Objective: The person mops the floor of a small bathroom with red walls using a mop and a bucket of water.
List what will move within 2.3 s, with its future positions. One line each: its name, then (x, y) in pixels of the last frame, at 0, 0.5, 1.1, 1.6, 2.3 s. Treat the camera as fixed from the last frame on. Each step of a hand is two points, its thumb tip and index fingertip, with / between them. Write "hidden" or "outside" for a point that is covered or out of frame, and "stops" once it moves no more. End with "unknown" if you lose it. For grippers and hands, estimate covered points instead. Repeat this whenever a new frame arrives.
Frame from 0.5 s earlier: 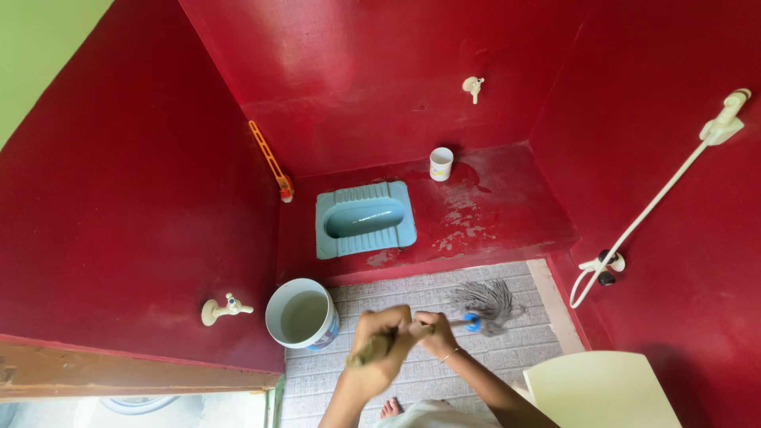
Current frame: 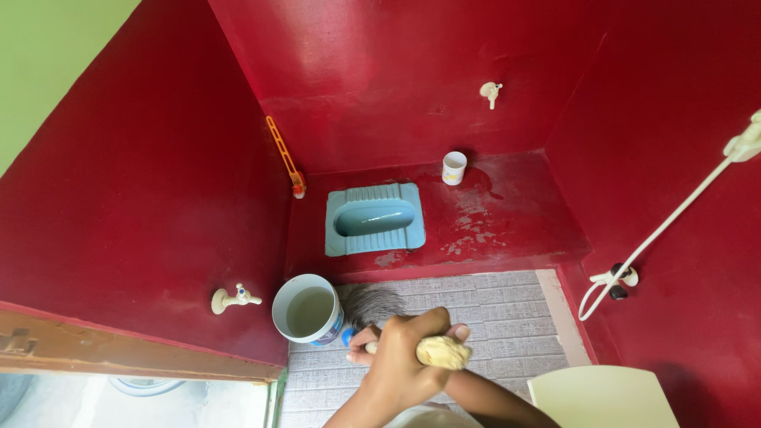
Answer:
string mop with wooden handle and blue collar: (351, 336) (433, 303) (507, 329) (374, 332) (459, 310)
left hand: (462, 335)/(440, 346) (451, 340)/(426, 354) (426, 336)/(415, 355) (462, 391)/(421, 391) (427, 317)/(408, 335)
right hand: (357, 357)/(360, 350) (405, 328)/(414, 328) (433, 334)/(445, 340) (375, 385)/(388, 380) (420, 333)/(421, 330)

